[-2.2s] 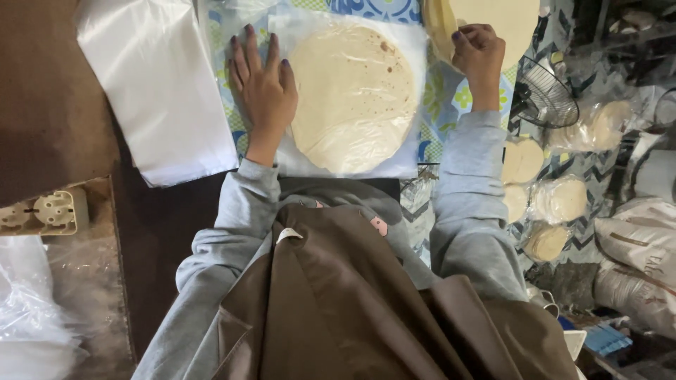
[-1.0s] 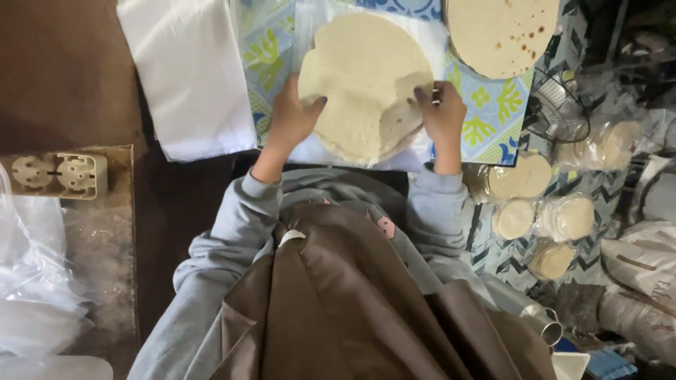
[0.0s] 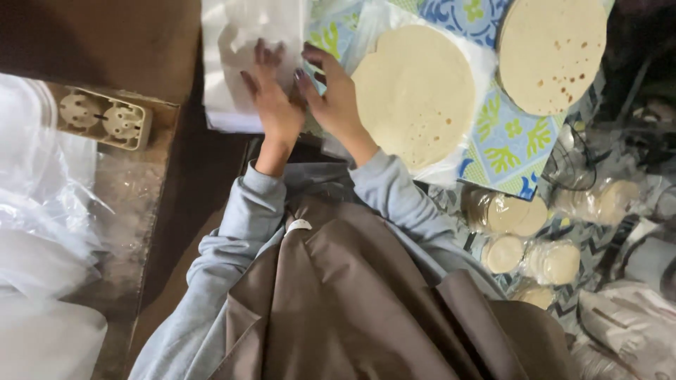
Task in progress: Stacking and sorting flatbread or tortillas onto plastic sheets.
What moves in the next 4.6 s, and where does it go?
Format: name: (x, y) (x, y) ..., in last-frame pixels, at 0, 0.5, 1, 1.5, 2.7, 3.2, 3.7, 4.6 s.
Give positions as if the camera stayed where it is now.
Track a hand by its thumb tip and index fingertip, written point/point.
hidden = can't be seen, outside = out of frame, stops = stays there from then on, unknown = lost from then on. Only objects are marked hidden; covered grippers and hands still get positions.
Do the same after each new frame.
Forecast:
clear plastic sheet: (257, 51) (338, 68) (407, 69) (425, 84) (450, 93) (446, 82) (407, 86) (424, 90)
clear plastic sheet: hidden hidden hidden hidden (225, 43) (241, 42) (241, 42) (237, 37)
left hand: (292, 78)/(265, 43) (308, 89)/(293, 42) (342, 112)/(336, 73) (427, 152)/(436, 119) (325, 90)/(290, 83) (384, 94)/(379, 75) (357, 80)/(345, 86) (243, 48)/(212, 5)
right hand: (300, 79)/(308, 52) (369, 25)/(367, 18) (478, 107)/(487, 91) (430, 123)/(436, 133) (502, 144)/(493, 136) (488, 139)/(491, 134) (461, 135)/(460, 145) (490, 114)/(513, 107)

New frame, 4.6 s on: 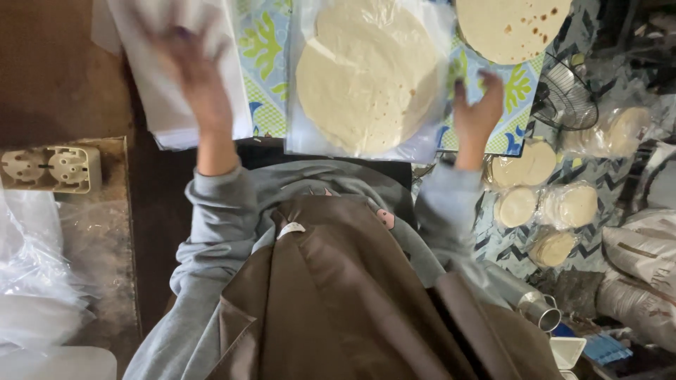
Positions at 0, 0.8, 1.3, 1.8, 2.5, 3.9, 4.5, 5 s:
round tortilla with brown spots: (512, 15) (516, 13) (563, 101) (375, 87) (374, 69) (369, 72) stops
clear plastic sheet: (169, 51) (146, 44) (146, 44) (146, 44) (146, 44) (389, 104) (368, 73) (369, 68)
left hand: (178, 61)/(138, 21) (276, 73)/(265, 43) (383, 148)/(372, 68) (324, 91)/(305, 63) (319, 77)/(306, 46) (340, 111)/(334, 103) outside (310, 22)/(293, 4)
right hand: (459, 84)/(481, 73) outside (625, 126)/(626, 100) (423, 81)/(440, 68) (429, 81)/(447, 68) (417, 103)/(420, 74) (453, 93)/(450, 96) (445, 72)/(444, 92)

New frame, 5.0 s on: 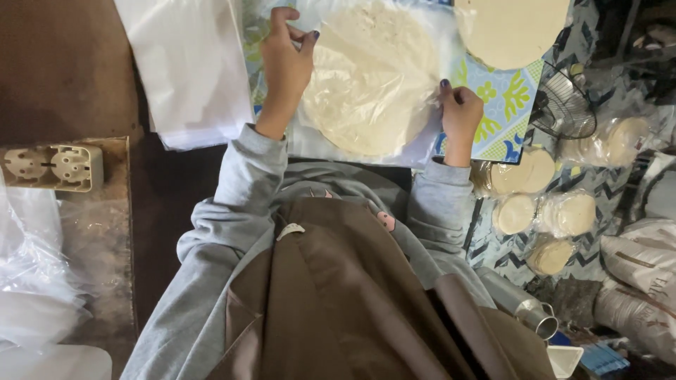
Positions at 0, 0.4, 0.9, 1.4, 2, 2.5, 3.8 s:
pale oval tortilla: (511, 19) (511, 19) (511, 19) (511, 19) (525, 12) (518, 17) (369, 90)
left hand: (312, 32)/(296, 15) (309, 116)/(288, 95) (350, 106)/(347, 87) (315, 96)/(296, 63) (299, 86)/(287, 61) (298, 87)/(287, 62) (327, 108)/(311, 86)
right hand: (446, 82)/(444, 101) (429, 135)/(447, 112) (424, 102)/(448, 85) (462, 67)/(486, 48) outside outside (430, 98)/(443, 88)

